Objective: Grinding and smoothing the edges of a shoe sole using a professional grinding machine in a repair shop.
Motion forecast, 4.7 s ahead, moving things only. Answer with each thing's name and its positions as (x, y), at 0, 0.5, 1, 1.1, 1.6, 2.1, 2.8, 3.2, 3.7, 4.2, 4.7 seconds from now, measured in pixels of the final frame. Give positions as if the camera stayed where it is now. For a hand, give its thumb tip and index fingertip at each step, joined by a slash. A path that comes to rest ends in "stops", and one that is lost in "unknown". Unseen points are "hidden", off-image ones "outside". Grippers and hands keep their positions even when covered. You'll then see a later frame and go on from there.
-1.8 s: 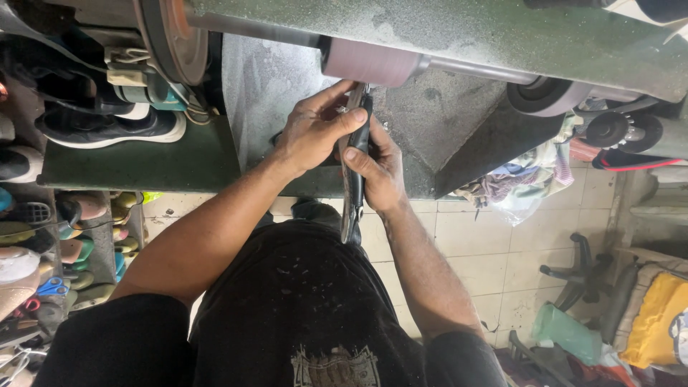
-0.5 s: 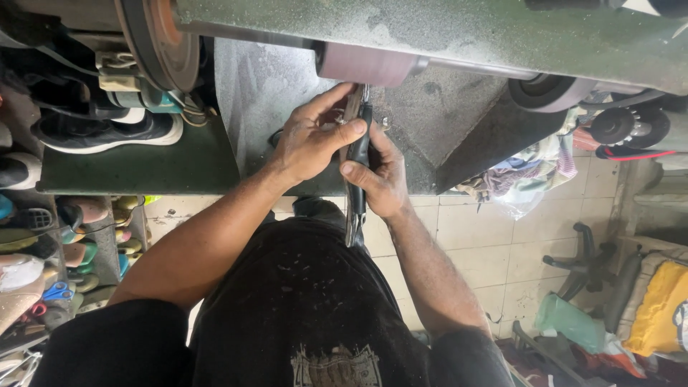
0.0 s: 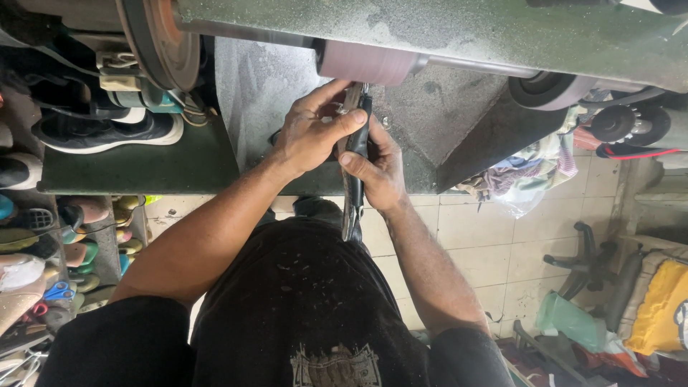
black strappy sandal: (355, 159) (354, 162) (354, 163) (354, 156) (349, 150) (340, 166) (343, 160) (341, 166) (339, 162) (336, 165) (321, 167)
left hand: (367, 117)/(356, 79) (369, 128)/(353, 84) (368, 150)/(356, 97) (351, 152)/(344, 110) (341, 130)/(322, 104) (349, 120)/(347, 90) (352, 101)/(350, 82) (357, 125)/(353, 91) (353, 117)/(348, 83) (346, 107)/(345, 83) (326, 95)/(326, 79)
right hand: (341, 154)/(347, 123) (341, 166)/(349, 130) (325, 183)/(347, 131) (322, 193)/(357, 140) (342, 170)/(365, 128) (341, 170)/(358, 113) (344, 149)/(358, 96) (339, 168)/(356, 110) (336, 160)/(353, 105) (339, 153)/(355, 102) (325, 148)/(338, 98)

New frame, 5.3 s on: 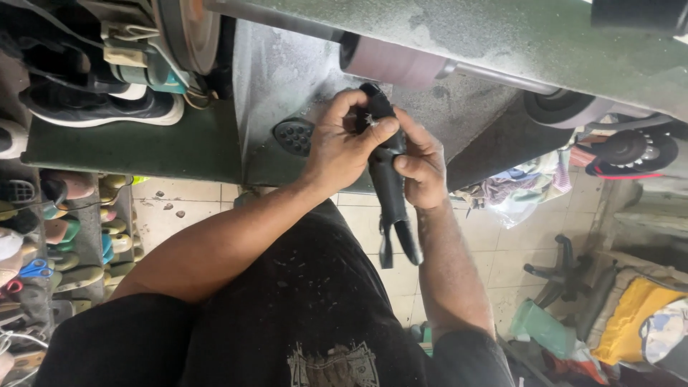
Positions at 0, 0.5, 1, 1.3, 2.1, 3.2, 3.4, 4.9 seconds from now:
black strappy sandal: (387, 172) (449, 162) (451, 158) (449, 158) (448, 161) (445, 161) (442, 161) (375, 167)
left hand: (395, 121)/(374, 104) (434, 115)/(410, 110) (432, 112)/(407, 110) (434, 112)/(408, 110) (433, 117)/(407, 111) (440, 124)/(415, 112) (440, 126)/(415, 112) (387, 111)/(384, 90)
right hand: (397, 162)/(397, 109) (458, 147)/(429, 101) (459, 145)/(426, 95) (459, 144)/(426, 91) (459, 147)/(425, 93) (456, 154)/(425, 96) (456, 153)/(425, 96) (374, 160)/(397, 109)

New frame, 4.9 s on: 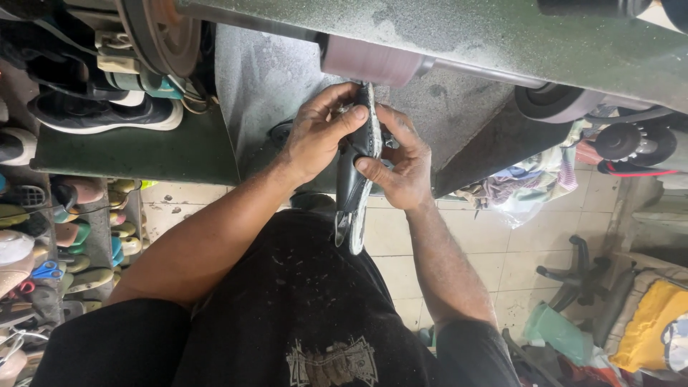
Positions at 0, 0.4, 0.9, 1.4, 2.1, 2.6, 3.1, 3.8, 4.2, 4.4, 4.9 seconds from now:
black strappy sandal: (358, 167) (356, 165) (358, 169) (378, 181) (377, 257) (363, 257) (324, 291) outside (402, 381) (403, 372) outside
black perforated shoe sole: (281, 132) (281, 132) (281, 132) (281, 132) (336, 136) (321, 200) (303, 322) outside outside outside outside
left hand: (368, 110)/(366, 89) (367, 111)/(365, 90) (370, 120)/(368, 96) (350, 154)/(327, 126) (296, 169)/(296, 151) (286, 200)/(294, 184) (292, 254)/(332, 229) (402, 382)/(434, 350) (435, 367)/(456, 340) (437, 353)/(460, 338) (445, 365)/(469, 353)
right hand: (357, 160)/(378, 108) (357, 158)/(378, 108) (356, 168)/(378, 113) (380, 198)/(402, 173) (363, 277)/(385, 238) (348, 286)/(379, 248) (304, 328)/(340, 285) outside/(408, 377) (361, 382)/(426, 368) (364, 369)/(426, 357) outside/(484, 365)

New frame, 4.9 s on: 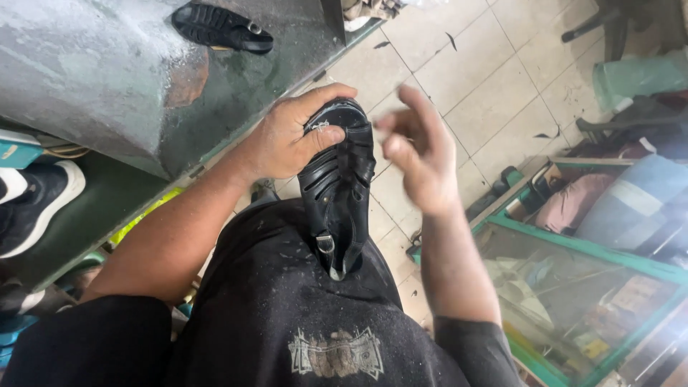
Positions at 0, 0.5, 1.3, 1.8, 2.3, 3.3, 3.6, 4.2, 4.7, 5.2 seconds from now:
black strappy sandal: (338, 185) (353, 199) (369, 225) (359, 208) (403, 130) (389, 172) (370, 203) (357, 203) (379, 227) (376, 215)
black perforated shoe sole: (335, 183) (363, 192) (358, 187) (358, 206) (376, 160) (375, 165) (366, 193) (356, 197) (369, 212) (361, 203)
left hand: (342, 132)/(355, 98) (370, 151)/(392, 112) (380, 176)/(389, 164) (374, 158)/(378, 146) (368, 205)/(369, 144) (345, 235)/(355, 165) (348, 253)/(364, 193) (335, 258)/(345, 212) (358, 255)/(365, 196) (348, 254)/(363, 185)
right hand: (377, 153)/(397, 100) (372, 146)/(369, 130) (414, 175)/(407, 159) (389, 147)/(389, 142) (435, 97)/(430, 107) (447, 128)/(437, 139) (407, 172)/(415, 159) (392, 166)/(399, 155) (429, 208)/(426, 182) (425, 179)/(420, 165)

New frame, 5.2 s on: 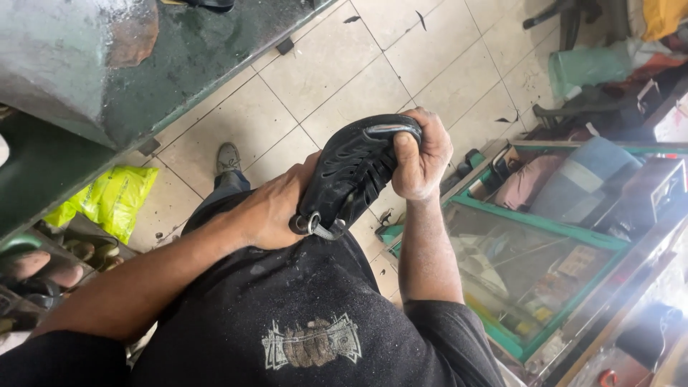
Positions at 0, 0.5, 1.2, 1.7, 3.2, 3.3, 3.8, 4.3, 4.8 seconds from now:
black strappy sandal: (351, 174) (328, 185) (250, 139) (159, 49) outside outside outside outside outside
black perforated shoe sole: (338, 156) (299, 163) (60, 79) (43, 21) outside stops
left hand: (322, 216)/(339, 143) (329, 160)/(334, 110) (236, 86)/(226, 59) (132, 19)/(120, 10) outside outside outside outside outside
right hand: (404, 134)/(398, 122) (359, 132)/(357, 118) (265, 91)/(279, 41) (166, 97)/(152, 31) (68, 3)/outside (73, 5)/outside outside outside outside

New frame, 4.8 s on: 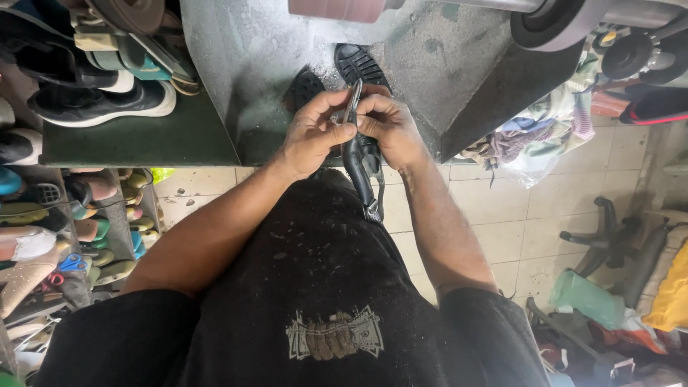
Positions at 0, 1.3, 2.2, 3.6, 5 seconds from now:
black strappy sandal: (358, 151) (369, 112) (376, 123) (373, 121) (372, 115)
left hand: (356, 128)/(351, 95) (367, 56)/(362, 28) (366, 79)/(361, 35) (363, 82)/(355, 31) (370, 57)/(365, 32)
right hand: (348, 124)/(352, 122) (356, 45)/(354, 43) (359, 58)/(358, 57) (356, 59)/(357, 64) (353, 50)/(351, 45)

